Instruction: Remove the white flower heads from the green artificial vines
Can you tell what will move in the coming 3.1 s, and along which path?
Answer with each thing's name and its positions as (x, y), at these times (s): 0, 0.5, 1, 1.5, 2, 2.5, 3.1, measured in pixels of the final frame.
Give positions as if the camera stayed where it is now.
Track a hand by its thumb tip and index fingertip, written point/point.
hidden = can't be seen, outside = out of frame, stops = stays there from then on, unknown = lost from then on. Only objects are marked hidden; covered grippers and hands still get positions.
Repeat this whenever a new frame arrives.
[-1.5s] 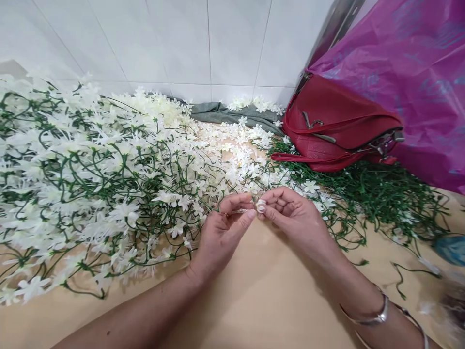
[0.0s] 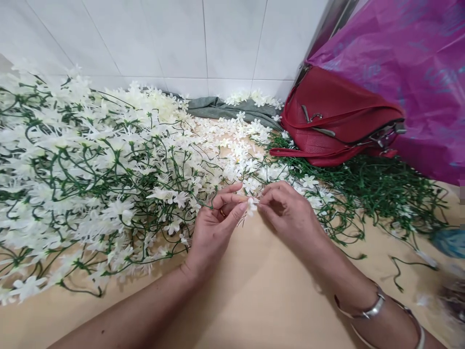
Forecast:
small white flower head: (251, 205) (257, 197) (258, 200) (261, 197) (252, 204) stops
right hand: (261, 203)/(261, 210) (260, 197)/(263, 196) (259, 201)/(258, 192) (271, 194)/(267, 196) (251, 208)/(258, 215) stops

